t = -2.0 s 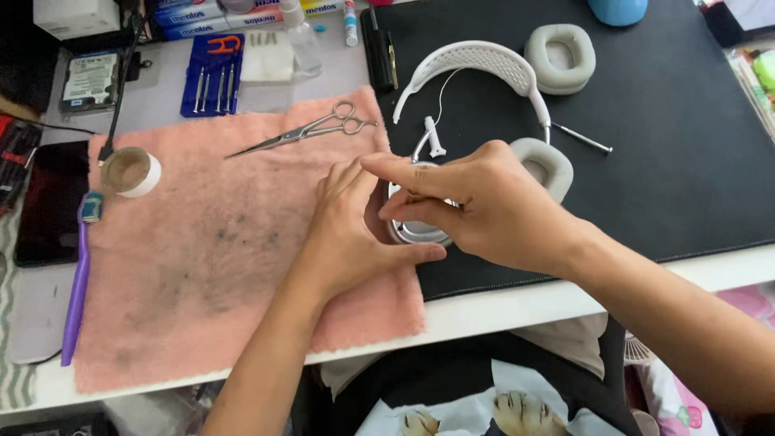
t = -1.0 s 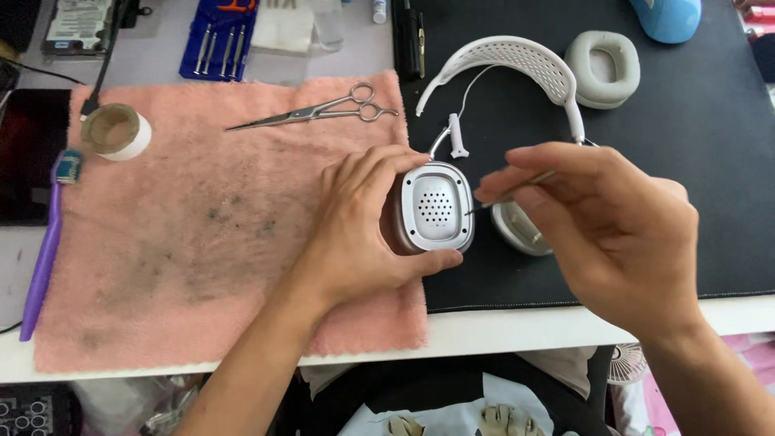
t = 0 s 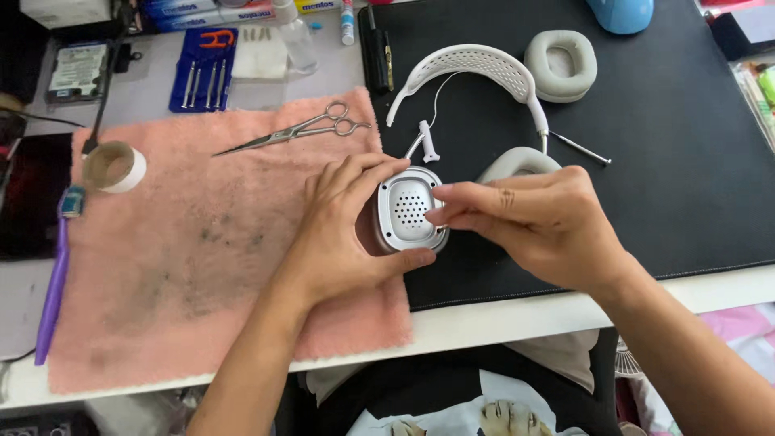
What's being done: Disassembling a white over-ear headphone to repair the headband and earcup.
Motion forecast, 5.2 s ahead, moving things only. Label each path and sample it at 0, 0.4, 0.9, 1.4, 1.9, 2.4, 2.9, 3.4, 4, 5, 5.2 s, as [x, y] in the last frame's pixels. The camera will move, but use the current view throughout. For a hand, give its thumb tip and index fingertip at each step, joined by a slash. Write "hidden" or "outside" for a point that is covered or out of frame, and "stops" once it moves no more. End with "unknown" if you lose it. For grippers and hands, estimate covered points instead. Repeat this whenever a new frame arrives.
small silver precision screwdriver: [458, 218] [487, 208] [459, 205] [456, 207] [464, 210] [456, 206] [414, 223] [385, 230] [398, 228] [456, 148] [480, 132]
left hand: [429, 262]/[408, 168] [436, 260]/[408, 167] [440, 258]/[408, 164] [438, 256]/[403, 168] [441, 256]/[403, 165] [436, 260]/[392, 145] [438, 257]/[401, 164] [423, 254]/[393, 167] [429, 255]/[393, 166] [433, 253]/[394, 164] [436, 249]/[399, 160]
right hand: [455, 223]/[439, 191] [455, 211]/[431, 181] [460, 209]/[439, 170] [466, 206]/[445, 151] [444, 225]/[491, 208] [461, 203]/[446, 196] [417, 221]/[413, 216] [377, 237]/[399, 209] [388, 226]/[375, 211] [460, 139]/[469, 118] [477, 134]/[487, 112]

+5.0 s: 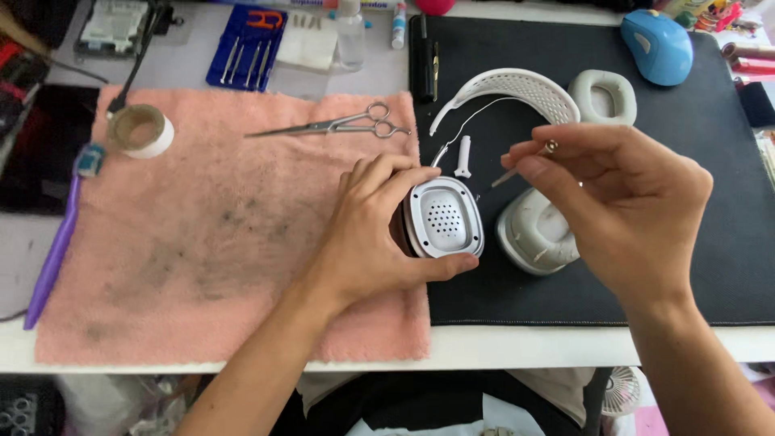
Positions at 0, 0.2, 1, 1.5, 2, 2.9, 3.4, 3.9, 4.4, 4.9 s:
small silver precision screwdriver: [518, 168] [547, 157] [507, 196] [477, 223] [476, 229] [511, 172] [507, 163] [501, 155] [540, 151] [584, 158]
silver perforated earcup speaker housing: [443, 218] [449, 215] [453, 210] [448, 208] [447, 205] [450, 198] [451, 201] [450, 203] [450, 201] [413, 184]
left hand: [470, 269]/[440, 173] [472, 265]/[445, 171] [474, 263]/[448, 166] [471, 261]/[446, 166] [469, 255]/[444, 162] [476, 249]/[448, 160] [475, 254]/[448, 158] [472, 258]/[447, 161] [473, 259]/[441, 156] [424, 226]/[401, 147]
right hand: [523, 160]/[538, 140] [543, 158]/[558, 138] [516, 201]/[524, 183] [490, 230]/[498, 213] [487, 239]/[502, 223] [509, 198]/[525, 163] [530, 157]/[495, 148] [509, 160]/[498, 115] [539, 157]/[548, 110] [585, 163]/[615, 153]

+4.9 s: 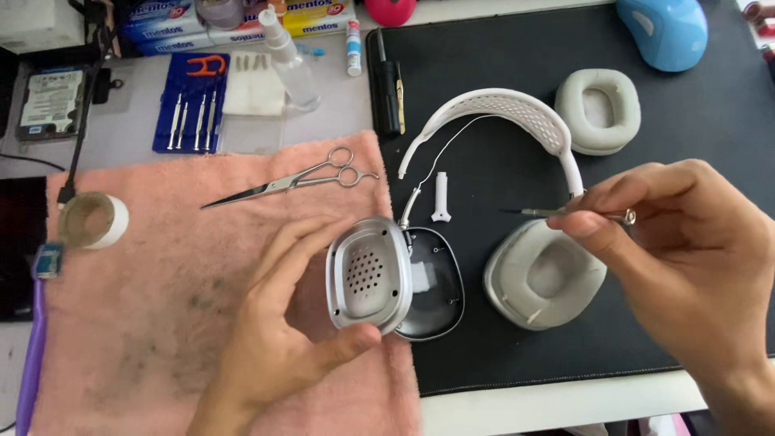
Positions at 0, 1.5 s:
silver perforated earcup speaker housing: [367, 275] [363, 314]
left hand: [379, 334]/[353, 223] [347, 380]/[354, 271]
right hand: [569, 220]/[603, 209] [435, 193]/[421, 200]

